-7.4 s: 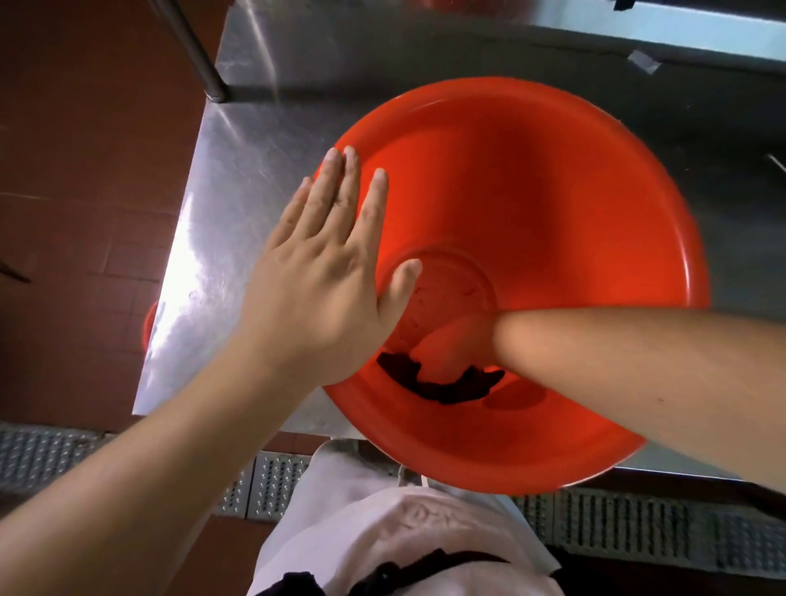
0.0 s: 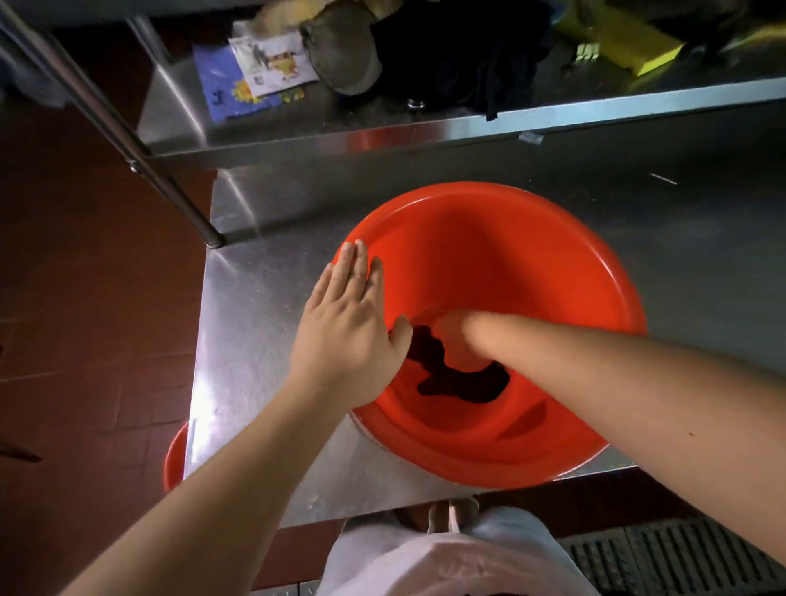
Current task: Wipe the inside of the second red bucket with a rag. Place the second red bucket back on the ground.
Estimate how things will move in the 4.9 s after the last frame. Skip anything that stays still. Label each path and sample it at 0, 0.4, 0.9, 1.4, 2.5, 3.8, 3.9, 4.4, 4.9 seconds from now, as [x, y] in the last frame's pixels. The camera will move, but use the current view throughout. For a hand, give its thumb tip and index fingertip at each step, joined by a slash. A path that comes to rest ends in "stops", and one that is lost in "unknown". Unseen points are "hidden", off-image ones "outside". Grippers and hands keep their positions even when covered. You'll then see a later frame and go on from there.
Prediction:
red plastic bucket: [484, 334] [482, 338] [481, 336] [481, 335] [485, 331] outside outside outside outside
dark rag: [457, 374] [513, 279] [678, 257] [632, 337] [668, 376] hidden hidden hidden hidden
left hand: [404, 313]/[374, 252] [395, 307]/[371, 249] [398, 302]/[373, 243] [397, 306]/[374, 243] [333, 316]/[344, 323] outside outside outside outside
right hand: [445, 360]/[448, 356] [532, 258]/[545, 257] [701, 247]/[692, 232] [642, 322]/[635, 311] [622, 276]/[606, 290] outside outside outside [11, 380]/outside

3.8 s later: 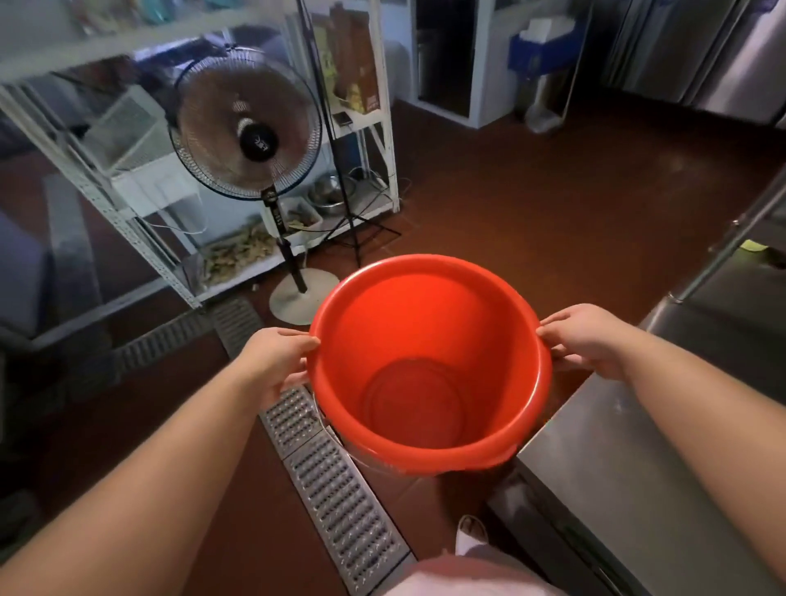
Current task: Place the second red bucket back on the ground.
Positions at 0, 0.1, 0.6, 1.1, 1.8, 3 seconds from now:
red plastic bucket: [427, 364] [423, 343] [432, 271] [488, 245] [532, 277] [533, 352]
left hand: [317, 344]/[323, 342] [316, 325]/[321, 322] [355, 252]/[359, 252] [430, 216]/[437, 217] [488, 249]/[497, 244] [494, 329]/[501, 330]
right hand: [540, 339]/[528, 339] [527, 317]/[515, 318] [513, 271]/[506, 266] [549, 281]/[554, 266] [577, 316]/[584, 314] [546, 383]/[558, 392]

